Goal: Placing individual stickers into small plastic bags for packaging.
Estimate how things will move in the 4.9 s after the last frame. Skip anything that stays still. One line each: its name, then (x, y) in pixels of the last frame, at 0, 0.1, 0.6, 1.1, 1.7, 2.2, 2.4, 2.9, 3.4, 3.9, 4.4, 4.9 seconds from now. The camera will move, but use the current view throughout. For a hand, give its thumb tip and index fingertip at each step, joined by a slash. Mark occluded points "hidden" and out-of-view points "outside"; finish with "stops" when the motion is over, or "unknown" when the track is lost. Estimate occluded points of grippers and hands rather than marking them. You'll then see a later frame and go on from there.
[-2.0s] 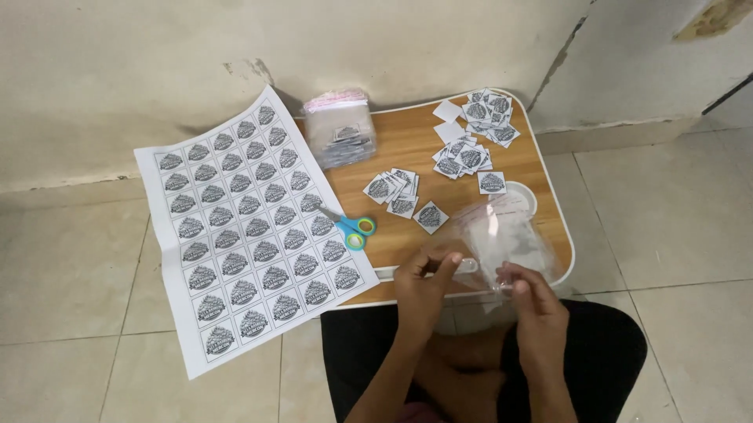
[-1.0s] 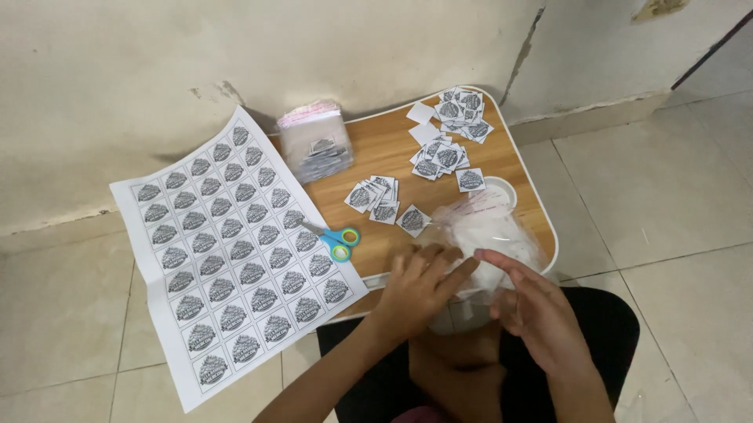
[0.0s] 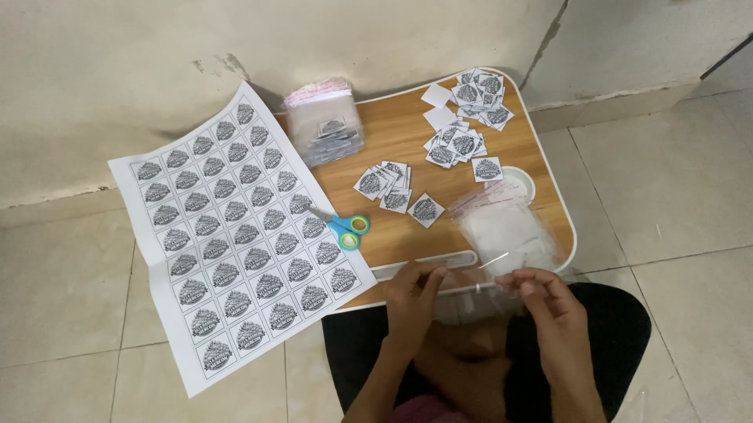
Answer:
clear plastic bag: (473, 291) (469, 293) (454, 291) (445, 284) (451, 296) (438, 283) (434, 285) (379, 276) (371, 274) (380, 263) (399, 261) (402, 263)
square printed sticker: (426, 210) (426, 210) (426, 210) (426, 210) (426, 210) (426, 210) (426, 210) (426, 210) (422, 218) (450, 251) (424, 273) (407, 270)
left hand: (445, 271)/(442, 272) (441, 271)/(441, 270) (441, 274)/(435, 278) (435, 286)/(431, 258) (420, 285)/(420, 279) (402, 299)/(415, 243) (412, 292)/(403, 240) (338, 264)/(338, 232) (326, 259)/(329, 229) (339, 247)/(338, 221) (361, 241)/(361, 217) (365, 245)/(367, 215)
right hand: (526, 287)/(514, 278) (530, 286)/(518, 271) (523, 291)/(492, 281) (532, 279)/(478, 262) (502, 294)/(444, 287) (491, 279)/(431, 258) (470, 281)/(418, 269) (444, 238)/(442, 224) (430, 230)/(442, 218) (470, 245)/(472, 238) (441, 265)/(439, 259) (443, 282)/(433, 270)

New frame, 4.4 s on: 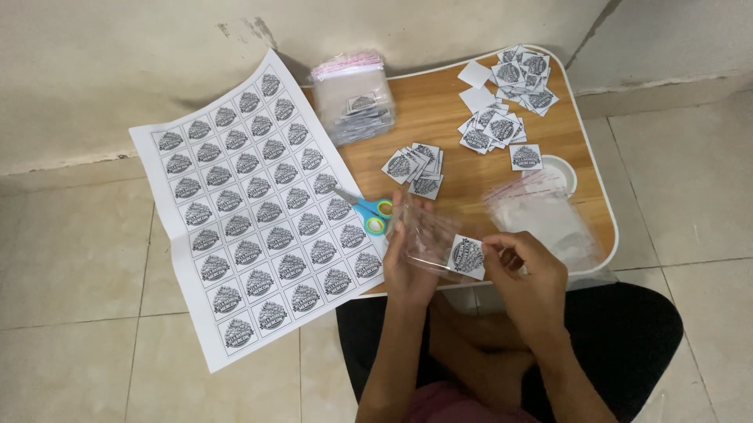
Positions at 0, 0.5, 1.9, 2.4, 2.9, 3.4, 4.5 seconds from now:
clear plastic bag: (435, 242) (441, 245) (476, 238) (481, 245) (482, 247) (484, 244) (484, 253)
square printed sticker: (467, 256) (447, 253) (467, 246) (477, 244) (473, 243) (478, 241) (473, 253)
left hand: (398, 219)/(395, 194) (403, 223)/(404, 191) (441, 240)/(453, 199) (441, 238)/(454, 236) (464, 251)/(470, 236) (443, 246)/(456, 242) (450, 250)/(454, 245)
right hand: (486, 249)/(484, 242) (486, 267)/(474, 254) (509, 281)/(488, 265) (517, 269)/(491, 255) (518, 276)/(484, 263) (527, 274)/(494, 256) (517, 279)/(488, 265)

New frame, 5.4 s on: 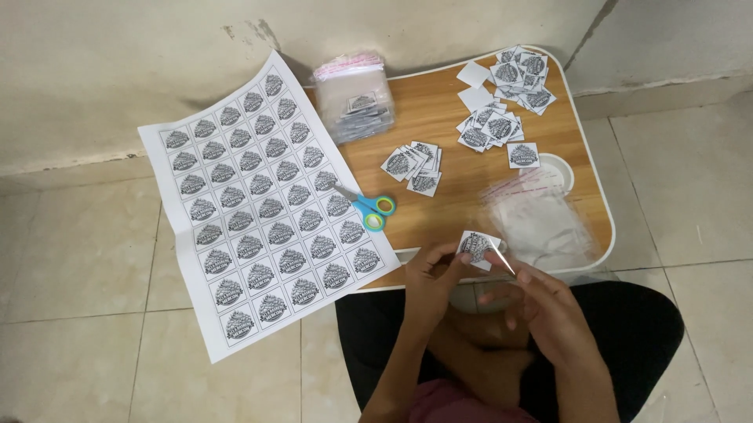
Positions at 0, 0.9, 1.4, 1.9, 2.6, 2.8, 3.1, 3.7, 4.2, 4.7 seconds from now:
clear plastic bag: (485, 253) (485, 249) (485, 246) (483, 246) (495, 225) (532, 247) (491, 285) (352, 51) (355, 81) (359, 86)
square printed sticker: (478, 249) (477, 247) (474, 246) (469, 244) (464, 240) (491, 256) (483, 275) (358, 69) (356, 93) (363, 99)
left hand: (467, 261)/(466, 249) (476, 265)/(477, 250) (466, 257)/(474, 254) (461, 254)/(470, 247) (465, 253)/(474, 241) (495, 272)/(471, 236) (470, 262)/(473, 251) (331, 72)/(332, 74) (336, 72)/(340, 83) (346, 109)/(315, 81)
right hand: (523, 271)/(496, 258) (524, 274)/(495, 257) (514, 274)/(488, 256) (516, 273)/(488, 260) (492, 275)/(492, 248) (512, 267)/(505, 261) (505, 283)/(501, 277) (526, 271)/(509, 262) (534, 264)/(516, 261) (514, 249)/(555, 209)

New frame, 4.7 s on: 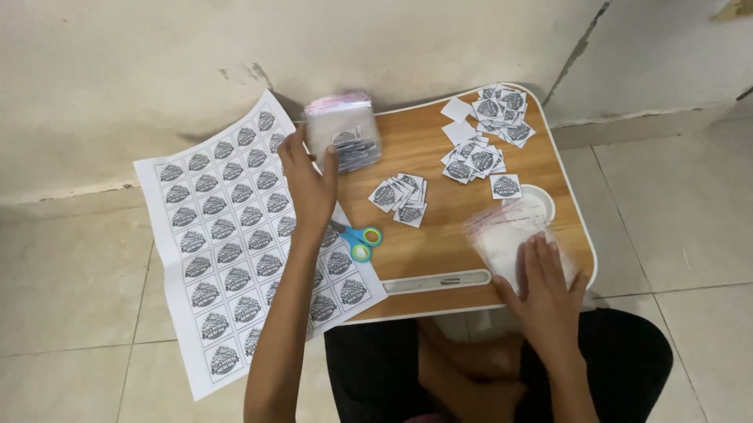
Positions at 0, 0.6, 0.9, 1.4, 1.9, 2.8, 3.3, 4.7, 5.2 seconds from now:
clear plastic bag: (518, 244) (514, 256) (495, 262) (473, 270) (451, 266) (456, 263) (473, 269) (426, 280) (385, 204)
left hand: (332, 150)/(304, 125) (452, 296)/(436, 265) (475, 288)/(477, 277) (460, 288)/(455, 284) (456, 293)/(465, 288) (445, 264)/(464, 251) (471, 270)/(489, 251) (412, 274)/(390, 225) (346, 180)/(345, 157)
right hand: (495, 282)/(533, 243) (562, 284)/(525, 278) (532, 300)/(495, 282) (577, 298)/(563, 276) (543, 297)/(500, 277) (541, 307)/(533, 295) (564, 294)/(496, 272) (557, 353)/(520, 324) unknown

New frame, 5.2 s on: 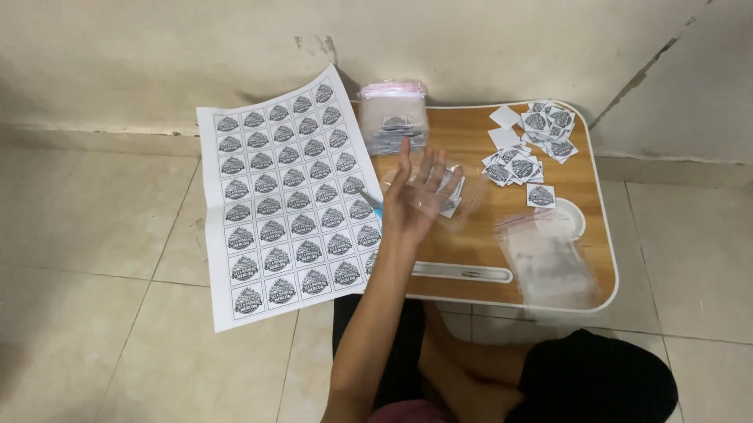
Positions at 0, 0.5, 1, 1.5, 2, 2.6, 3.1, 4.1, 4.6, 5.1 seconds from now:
clear plastic bag: (435, 190) (417, 180) (383, 183) (387, 192) (409, 216) (453, 237) (463, 243) (488, 242) (500, 244) (502, 253)
square printed sticker: hidden hidden hidden (437, 187) (479, 215) (465, 247) (461, 247) (477, 238) (485, 240) (480, 246)
left hand: (404, 161)/(404, 141) (380, 153)/(382, 135) (338, 158)/(342, 138) (347, 176)/(351, 157) (384, 195)/(377, 171) (438, 220)/(422, 191) (446, 227)/(440, 187) (491, 270)/(511, 230) (450, 221)/(457, 213) (466, 234)/(468, 232)

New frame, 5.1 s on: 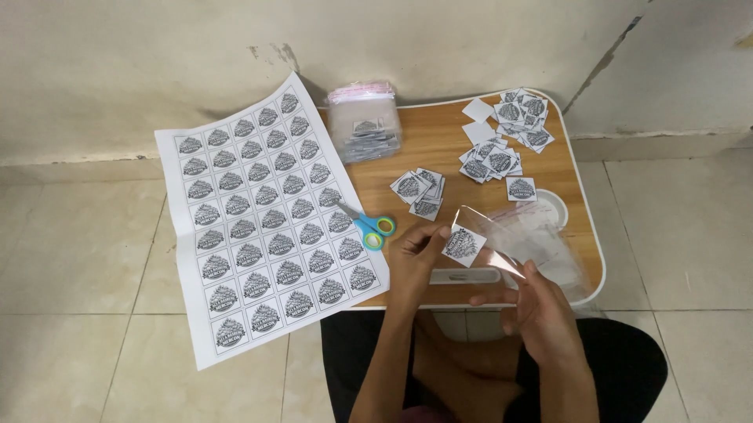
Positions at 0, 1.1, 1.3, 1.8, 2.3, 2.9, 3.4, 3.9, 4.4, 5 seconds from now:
clear plastic bag: (485, 249) (516, 239) (518, 236) (382, 99) (365, 101) (362, 112) stops
square printed sticker: (462, 244) (482, 243) (482, 248) (374, 119) (353, 116) (354, 124) (367, 125) stops
left hand: (446, 233)/(449, 230) (464, 240)/(468, 243) (469, 248)/(468, 251) (369, 130)/(373, 131) (351, 117)/(352, 123) (339, 125)/(347, 132) (357, 124)/(358, 143) (395, 141)/(375, 119) (426, 185)/(409, 152) (463, 245)/(457, 214)
right hand: (531, 262)/(491, 259) (503, 268)/(497, 256) (508, 265)/(499, 257) (565, 258)/(554, 248) (590, 268)/(579, 258) (586, 263)/(574, 254) (592, 268)/(581, 257) (593, 268)/(582, 259) (515, 275)/(541, 248) (528, 256)/(531, 248)

